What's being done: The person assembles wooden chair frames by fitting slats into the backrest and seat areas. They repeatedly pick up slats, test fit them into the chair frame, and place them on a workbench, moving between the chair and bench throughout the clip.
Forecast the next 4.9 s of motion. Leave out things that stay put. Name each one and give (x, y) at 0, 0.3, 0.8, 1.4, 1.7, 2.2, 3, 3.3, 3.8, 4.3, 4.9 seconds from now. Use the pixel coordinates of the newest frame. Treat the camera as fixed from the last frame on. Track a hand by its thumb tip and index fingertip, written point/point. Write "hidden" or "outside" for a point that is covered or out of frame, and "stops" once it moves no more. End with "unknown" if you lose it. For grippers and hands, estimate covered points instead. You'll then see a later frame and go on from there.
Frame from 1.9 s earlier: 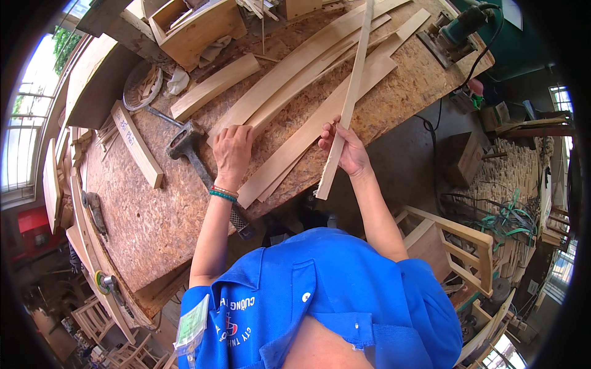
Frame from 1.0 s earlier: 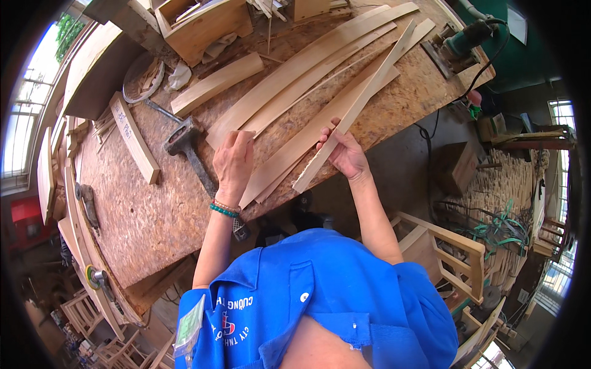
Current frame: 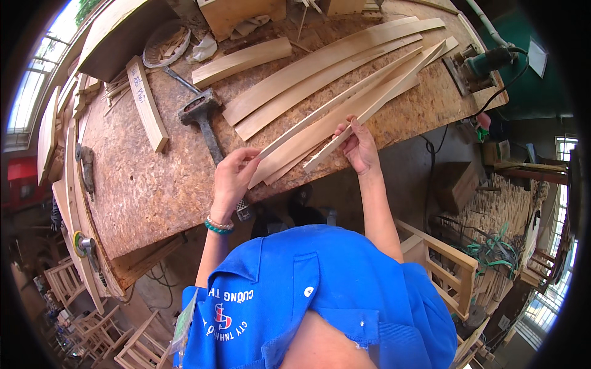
long thin wooden strip: (379, 103) (382, 99) (387, 96) (366, 99) (357, 95) (374, 100) stops
curved wooden slat: (319, 81) (330, 74) (333, 59) (325, 64) (316, 71) (316, 71) (340, 74) (336, 88) stops
wide curved wooden slat: (305, 67) (305, 67) (305, 67) (305, 67) (305, 67) (305, 67) (336, 54) (336, 51) (353, 52) (350, 63) (344, 62)
left hand: (257, 156)/(257, 146) (258, 131)/(254, 116) (243, 113)/(240, 113) (253, 120)/(250, 111) (268, 174)/(259, 159) (262, 158)/(257, 151) (258, 111)/(252, 98) (248, 106)/(242, 93) (255, 113)/(262, 95) (260, 119)/(256, 108) (251, 117)/(262, 101)
right hand: (357, 120)/(350, 117) (354, 121)/(348, 118) (354, 122)/(348, 115) (339, 122)/(332, 111) (340, 115)/(332, 109) (371, 119)/(363, 113) (347, 127)/(345, 127) stops

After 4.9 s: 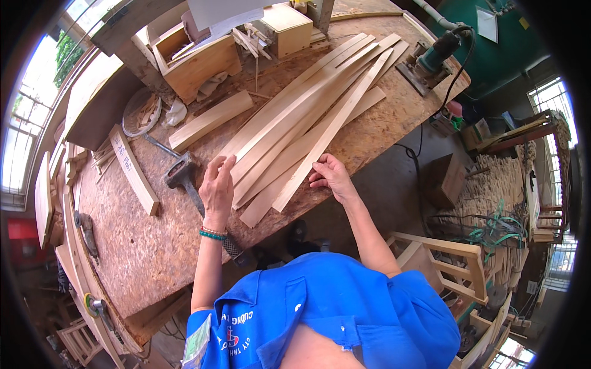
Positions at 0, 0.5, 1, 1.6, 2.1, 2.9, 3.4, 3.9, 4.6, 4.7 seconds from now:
long thin wooden strip: (334, 129) (336, 123) (333, 128) (334, 128) (333, 128) (330, 131) (337, 126) (339, 113) (295, 155) (288, 162)
wide curved wooden slat: (300, 101) (307, 97) (301, 94) (310, 94) (302, 108) (304, 131) (314, 124) (287, 128) stops
left hand: (228, 173)/(233, 157) (235, 177)/(241, 161) (230, 159)/(224, 146) (245, 161)/(247, 149) (249, 161)/(237, 150) (228, 150)/(226, 147) (263, 168)/(255, 155) (280, 184)/(280, 181) (222, 250)/(222, 237) (219, 253)/(219, 240)
right hand: (315, 162)/(314, 161) (313, 162)/(312, 162) (315, 162)/(314, 161) (317, 161)/(316, 161) (316, 161)/(315, 160) (316, 160)/(315, 160) (317, 160)/(316, 159) (318, 158)/(314, 154) (323, 128)/(309, 128) (321, 128)/(309, 129)

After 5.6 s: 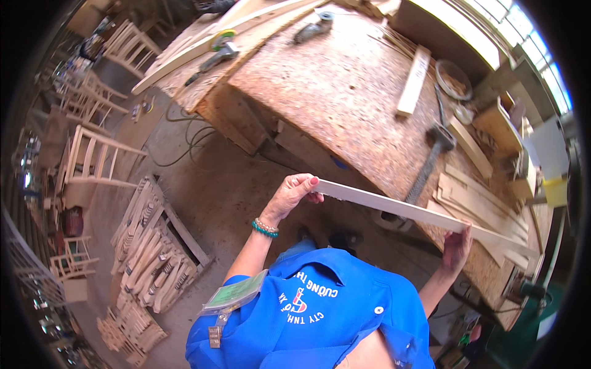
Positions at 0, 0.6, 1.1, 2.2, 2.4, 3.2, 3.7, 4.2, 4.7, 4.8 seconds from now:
long thin wooden strip: (425, 216) (384, 164) (264, 114) (157, 86) (120, 94) (118, 141) (104, 119) (95, 102) (96, 86) (90, 93)
short thin wooden piece: hidden (174, 50) (174, 50) (174, 50) (174, 50) (140, 55) (108, 116) (103, 112) (106, 93) (108, 92)
short flat wooden piece: hidden hidden hidden (150, 54) (150, 54) (112, 63) (89, 112) (86, 107) (92, 89) (92, 91)
left hand: (317, 178)/(323, 190) (238, 201)/(245, 198) (184, 231)/(191, 226) (121, 185)/(128, 181) (108, 179)/(112, 175) (119, 164)/(120, 162) (108, 138)/(114, 138) (98, 115)/(103, 116) (103, 96)/(106, 97) (99, 97)/(102, 98)
right hand: (469, 229)/(466, 220) (358, 169)/(349, 166) (236, 130)/(233, 134) (158, 79)/(156, 77) (176, 51)/(171, 51) (138, 52)/(142, 48) (106, 111)/(108, 113) (102, 104)/(102, 109) (105, 87)/(105, 91) (107, 86)/(107, 90)

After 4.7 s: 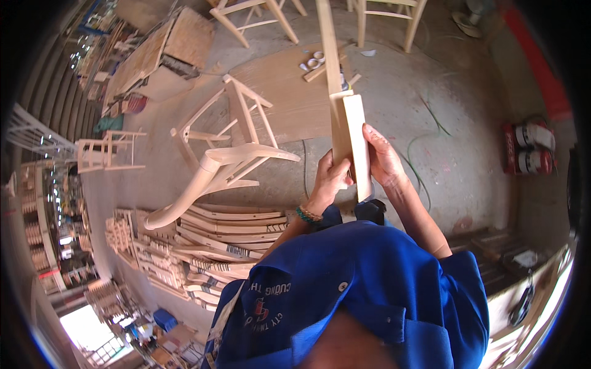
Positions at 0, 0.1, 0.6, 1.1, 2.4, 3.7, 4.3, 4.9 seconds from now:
long thin wooden strip: (331, 55) (290, 48) (167, 49) (206, 89) (217, 81) (219, 80) (221, 82) (223, 85)
short thin wooden piece: (357, 148) (354, 123) (311, 104) (278, 108) (258, 102) (283, 86) (272, 94) (270, 98)
short flat wooden piece: (342, 129) (323, 99) (181, 90) (220, 111) (203, 115) (200, 115) (198, 114) (202, 127)
left hand: (347, 154)/(349, 154) (329, 129)/(330, 130) (183, 90)/(186, 95) (222, 104)/(220, 111) (231, 103)/(220, 106) (229, 100)/(222, 107) (233, 98)/(221, 107) (242, 112)/(224, 112)
right hand: (368, 126)/(355, 127) (365, 105)/(352, 106) (310, 95)/(311, 100) (282, 106)/(281, 111) (250, 118)/(250, 119) (283, 105)/(280, 107) (264, 123)/(263, 124) (255, 127)/(256, 128)

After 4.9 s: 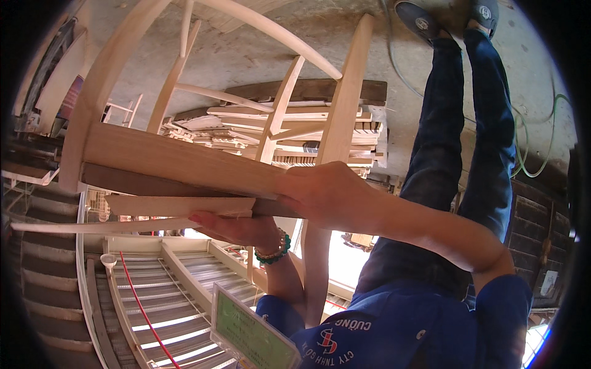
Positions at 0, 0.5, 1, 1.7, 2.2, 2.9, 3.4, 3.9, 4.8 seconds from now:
long thin wooden strip: (106, 227) (104, 222) (111, 214) (116, 215) (109, 210) (113, 212) (110, 216) (85, 237) (107, 145)
short thin wooden piece: (272, 183) (250, 184) (225, 191) (218, 192) (198, 188) (202, 261) (410, 10) hidden hidden
short flat wooden piece: (180, 207) (182, 206) (188, 217) (190, 223) (177, 215) (197, 219) (181, 206) (178, 196) (193, 228)
left hand: (218, 204)/(180, 201) (194, 223)/(185, 197) (215, 213)/(185, 209) (235, 210)/(187, 217) (236, 207)/(186, 213) (245, 201)/(189, 214) (225, 203)/(192, 209) (188, 212)/(182, 197) (240, 231)/(263, 213)
right hand: (284, 199)/(288, 190) (289, 208)/(283, 194) (295, 223)/(287, 208) (265, 215)/(262, 200) (206, 225)/(232, 202) (271, 252)/(278, 248) outside (310, 97)/(296, 73) (145, 254)/(153, 210)

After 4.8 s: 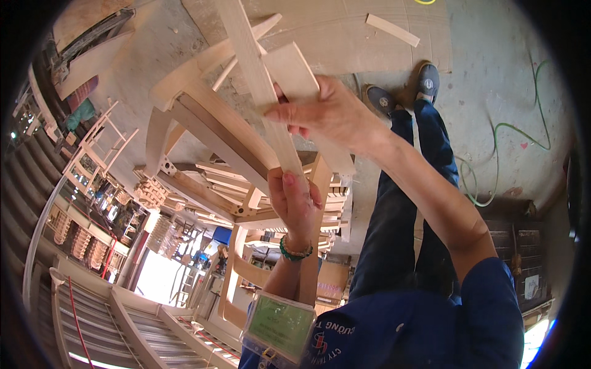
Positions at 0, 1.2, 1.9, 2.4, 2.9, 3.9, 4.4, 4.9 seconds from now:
long thin wooden strip: (259, 78) (206, 119) (194, 121) (183, 127) (186, 125) (480, 29) hidden hidden
short flat wooden piece: (309, 106) (238, 154) (246, 161) (239, 168) (235, 165) (463, 111) (568, 222) hidden
left hand: (281, 173)/(293, 170) (278, 204)/(259, 188) (281, 209)/(266, 191) (276, 221)/(259, 205) (273, 226)/(264, 218) (306, 190)/(265, 179) (303, 175)/(266, 162) (280, 154)/(238, 154)
right hand: (269, 116)/(270, 111) (259, 169)/(252, 156) (259, 169)/(254, 160) (255, 178)/(252, 168) (253, 175)/(250, 171) (437, 85)/(426, 83) (561, 190)/(558, 183) unknown

